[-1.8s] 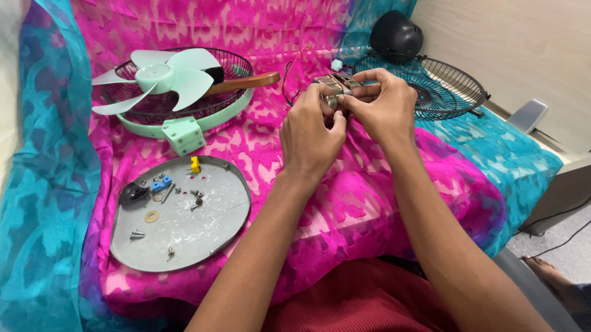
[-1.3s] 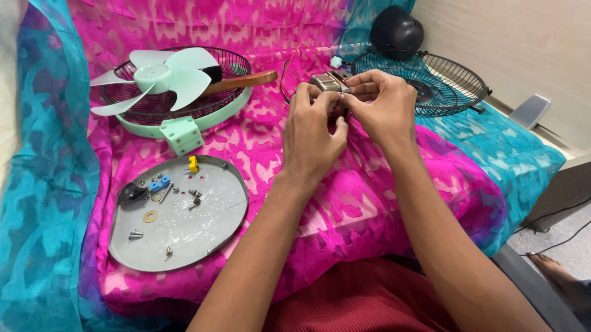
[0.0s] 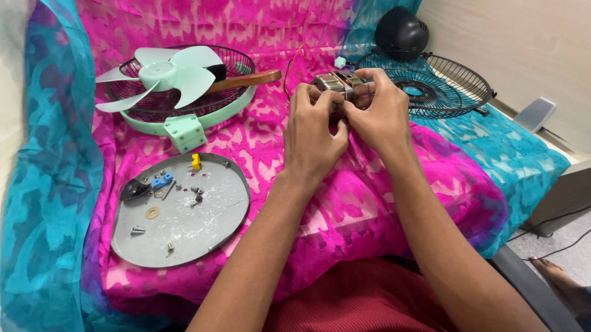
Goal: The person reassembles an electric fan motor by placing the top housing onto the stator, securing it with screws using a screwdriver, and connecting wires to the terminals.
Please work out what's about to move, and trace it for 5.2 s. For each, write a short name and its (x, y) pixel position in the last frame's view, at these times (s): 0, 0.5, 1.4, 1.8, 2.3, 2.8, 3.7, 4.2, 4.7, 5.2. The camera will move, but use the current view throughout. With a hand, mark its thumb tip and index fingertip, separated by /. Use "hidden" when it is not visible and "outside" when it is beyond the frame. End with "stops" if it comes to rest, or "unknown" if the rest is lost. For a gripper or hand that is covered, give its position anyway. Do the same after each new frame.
metal fan motor: (339, 92) (328, 92) (331, 99) (332, 95) (336, 96) (335, 94) (334, 100) (336, 100) (334, 102) (334, 106)
small metal screw: (195, 189) (195, 189) (195, 189) (192, 193) (197, 186) (203, 162) (358, 89) (343, 89) hidden hidden
left hand: (343, 122)/(338, 99) (341, 124)/(332, 94) (342, 131)/(328, 93) (344, 129)/(329, 96) (344, 132)/(331, 97) (343, 122)/(314, 81) (334, 72)/(360, 77) (371, 43)/(368, 84) (375, 52)/(360, 91) (373, 55)/(355, 88)
right hand: (345, 102)/(359, 74) (336, 81)/(342, 59) (204, 168)/(190, 165) (202, 200)/(194, 189) (199, 190)/(195, 179) (204, 168)/(211, 154) (363, 91)/(363, 86) (348, 90)/(348, 82) (351, 93)/(348, 85) (346, 95)/(348, 89)

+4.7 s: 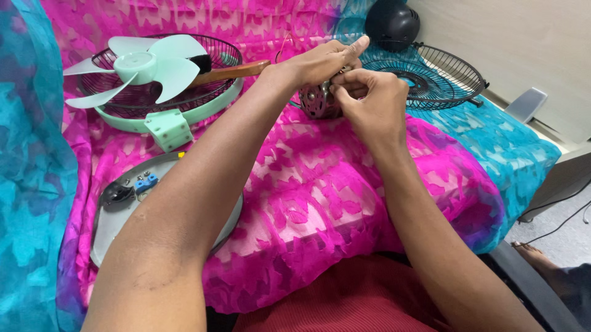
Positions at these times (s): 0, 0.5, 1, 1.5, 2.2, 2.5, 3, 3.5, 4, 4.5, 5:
left hand: (366, 42)/(349, 83) (364, 45)/(344, 81) (359, 53)/(350, 68) (349, 38)/(345, 73) (337, 30)/(346, 63) (342, 34)/(344, 63) (340, 33)/(347, 63) (339, 33)/(345, 63) (340, 34)/(346, 63) (339, 31)/(346, 64) (340, 38)/(345, 68)
right hand: (340, 86)/(337, 77) (335, 88)/(337, 82) (340, 90)/(338, 83) (337, 86)/(335, 78) (329, 83)/(335, 78) (328, 80)/(337, 81) (333, 87)/(333, 78) stops

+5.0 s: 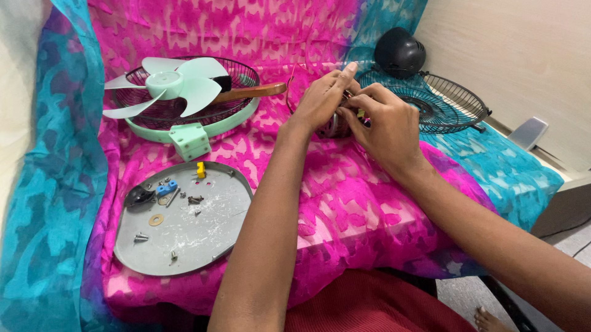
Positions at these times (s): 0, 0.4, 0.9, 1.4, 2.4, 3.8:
left hand: (351, 69)/(354, 94) (358, 80)/(357, 90) (361, 86)/(358, 86) (361, 85)/(361, 88) (361, 77)/(360, 93) (360, 75)/(354, 89)

